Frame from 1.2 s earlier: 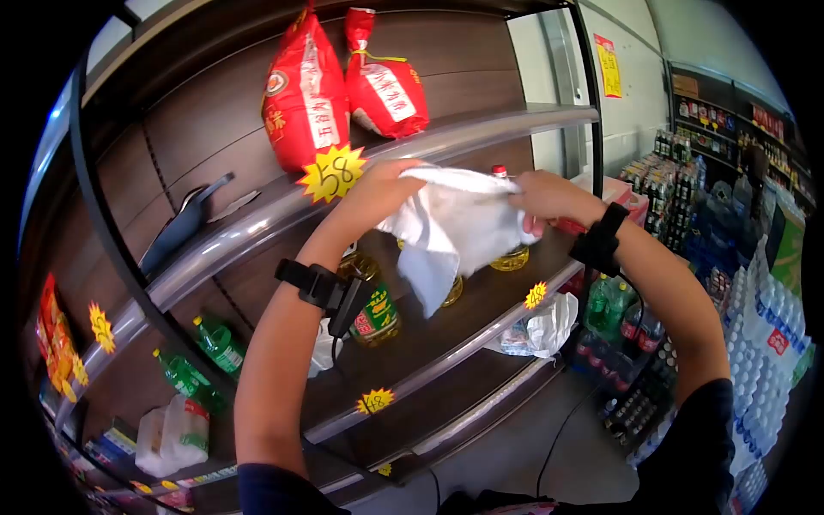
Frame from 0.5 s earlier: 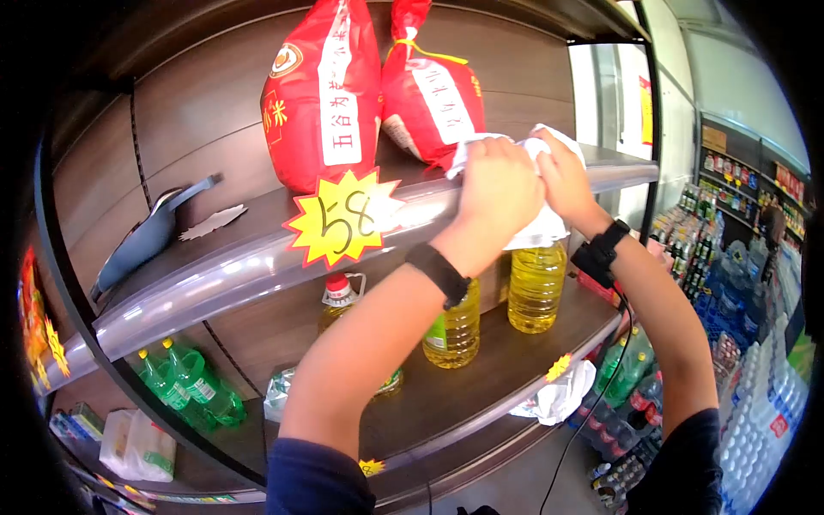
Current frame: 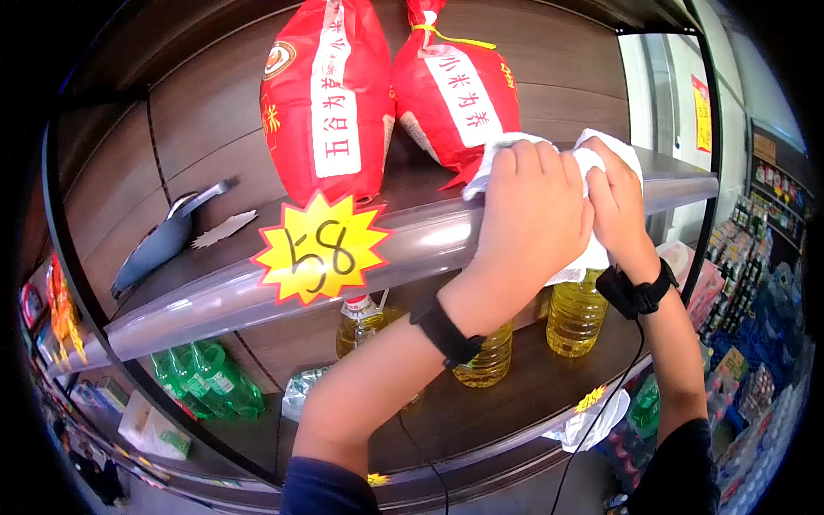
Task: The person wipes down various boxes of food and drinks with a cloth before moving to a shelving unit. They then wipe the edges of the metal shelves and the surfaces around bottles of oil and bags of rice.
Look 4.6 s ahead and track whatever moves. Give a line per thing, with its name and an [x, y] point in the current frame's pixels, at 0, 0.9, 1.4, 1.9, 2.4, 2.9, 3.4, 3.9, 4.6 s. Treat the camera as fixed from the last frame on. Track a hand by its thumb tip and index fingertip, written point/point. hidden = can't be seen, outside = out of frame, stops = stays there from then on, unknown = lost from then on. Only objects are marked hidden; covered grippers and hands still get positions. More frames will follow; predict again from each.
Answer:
white cloth: [566, 200] [667, 194] [679, 191] [656, 198] [625, 180] [615, 169] [630, 173] [650, 180] [669, 172]
left hand: [568, 197]/[550, 182] [670, 180]/[658, 173] [682, 179]/[665, 171] [641, 154]/[611, 159] [622, 175]/[605, 173] [620, 174]/[607, 172] [622, 156]/[596, 152] [633, 157]/[608, 157] [670, 158]/[648, 164]
right hand: [586, 168]/[579, 156] [672, 171]/[670, 161] [683, 169]/[678, 156] [665, 165]/[644, 154] [632, 162]/[613, 154] [618, 157]/[598, 149] [643, 162]/[627, 161] [661, 168]/[649, 169] [679, 162]/[670, 168]

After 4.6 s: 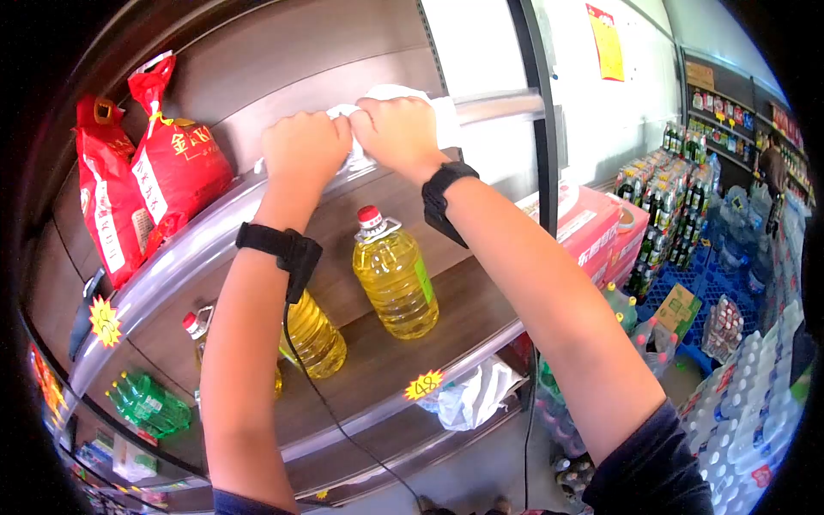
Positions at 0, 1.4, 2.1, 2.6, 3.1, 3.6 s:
white cloth: [355, 131] [353, 146] [332, 148] [437, 115] [473, 75] [423, 99]
left hand: [340, 117]/[322, 139] [324, 141]/[315, 162] [304, 133]/[290, 161] [407, 114]/[399, 118] [462, 103]/[446, 94] [395, 125]/[383, 116]
right hand: [362, 113]/[369, 123] [353, 115]/[356, 127] [334, 139]/[346, 131] [445, 100]/[439, 86] [496, 77]/[493, 65] [443, 100]/[433, 81]

